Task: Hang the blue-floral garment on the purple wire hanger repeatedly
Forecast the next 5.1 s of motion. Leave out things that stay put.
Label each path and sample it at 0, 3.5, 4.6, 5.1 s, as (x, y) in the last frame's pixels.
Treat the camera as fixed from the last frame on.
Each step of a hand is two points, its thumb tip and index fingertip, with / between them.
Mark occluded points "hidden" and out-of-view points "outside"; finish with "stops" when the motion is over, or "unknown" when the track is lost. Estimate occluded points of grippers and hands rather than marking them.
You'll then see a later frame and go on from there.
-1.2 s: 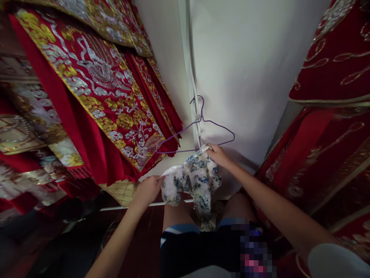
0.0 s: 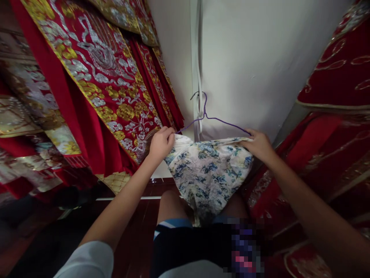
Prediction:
white garment with blue floral print: (208, 171) (194, 172) (197, 164) (199, 165)
right hand: (238, 141)/(241, 131) (213, 181)/(213, 180) (201, 181)/(203, 188) (201, 144)/(203, 150)

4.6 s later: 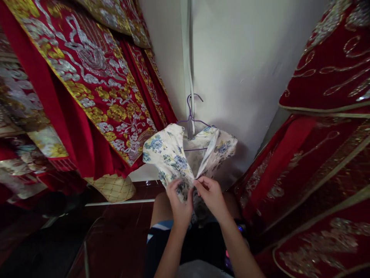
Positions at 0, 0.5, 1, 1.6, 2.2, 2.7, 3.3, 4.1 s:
white garment with blue floral print: (190, 165) (191, 166) (193, 168) (187, 164) (190, 164) (201, 167) (208, 179) (199, 186)
left hand: (189, 190)/(179, 181) (197, 189)/(198, 193) (189, 150)/(191, 142) (143, 126)/(146, 133) (139, 141)/(144, 145) (179, 177)/(179, 175) (202, 184)/(208, 184) (168, 185)/(167, 184)
right hand: (193, 182)/(195, 189) (193, 145)/(195, 152) (194, 137)/(196, 141) (193, 159)/(196, 164) (192, 174)/(197, 179) (201, 184)/(204, 190) (196, 200)/(194, 197) (215, 163)/(212, 154)

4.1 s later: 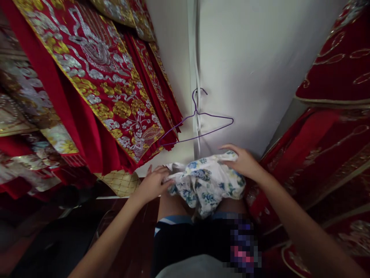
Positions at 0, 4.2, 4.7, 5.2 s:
white garment with blue floral print: (206, 182) (205, 164) (205, 164) (189, 161)
purple wire hanger: (197, 124) (215, 110) (204, 119) (204, 119)
left hand: (174, 181)/(173, 180) (170, 167)/(177, 164) (182, 181)/(182, 177) (189, 185)/(187, 179)
right hand: (223, 160)/(219, 150) (269, 128)/(266, 133) (264, 153)/(266, 150) (199, 176)/(200, 185)

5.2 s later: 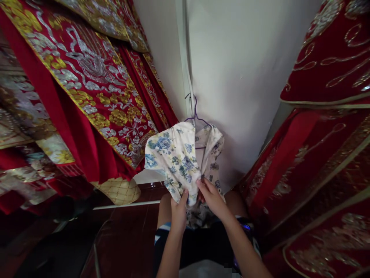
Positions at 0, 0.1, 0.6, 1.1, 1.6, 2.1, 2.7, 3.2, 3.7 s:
white garment with blue floral print: (186, 165) (188, 165) (192, 162) (190, 165) (197, 166) (190, 167) (205, 163) (211, 189) (212, 200)
left hand: (187, 190)/(185, 184) (188, 189)/(185, 183) (197, 192)/(193, 187) (200, 196)/(201, 197) (190, 146)/(191, 135) (156, 124)/(159, 128) (175, 168)/(174, 170) (202, 179)/(205, 182) (200, 196)/(200, 200)
right hand: (196, 180)/(198, 189) (199, 179)/(201, 190) (202, 188)/(200, 197) (200, 141)/(200, 147) (197, 137)/(196, 143) (197, 158)/(198, 165) (213, 175)/(214, 183) (212, 197)/(210, 191) (214, 176)/(213, 174)

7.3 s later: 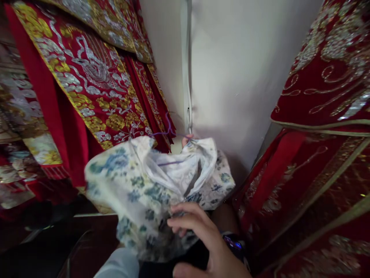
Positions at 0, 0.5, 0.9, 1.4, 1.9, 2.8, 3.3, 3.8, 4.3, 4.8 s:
white garment with blue floral print: hidden hidden (181, 183) (180, 178) (190, 177) (190, 179) (183, 174) (205, 173) (201, 193) (198, 220)
right hand: outside/(167, 228) (195, 219)/(188, 215) (206, 194)/(207, 196) (195, 189)/(195, 194) (192, 204)/(190, 212) (194, 147)/(193, 154) (196, 173)/(197, 180) (208, 193)/(210, 202) (207, 202)/(208, 195) (203, 201)/(199, 199)

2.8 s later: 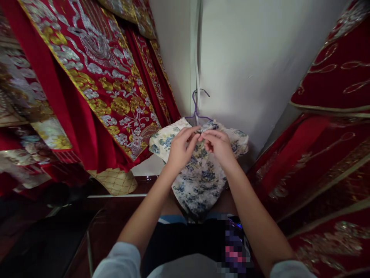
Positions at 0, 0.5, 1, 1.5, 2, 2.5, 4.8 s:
white garment with blue floral print: (198, 165) (190, 161) (211, 161) (208, 179) (205, 204) (188, 169) (200, 159)
purple wire hanger: (196, 119) (196, 119) (196, 119) (196, 119) (196, 119) (196, 119) (176, 121)
left hand: (199, 138)/(201, 132) (149, 124)/(149, 126) unknown
right hand: (203, 134)/(202, 141) (203, 160)/(203, 168) (214, 179)/(216, 188) (213, 188)/(213, 182) (209, 186)/(205, 185) (205, 141)/(204, 135) (244, 116)/(232, 114)

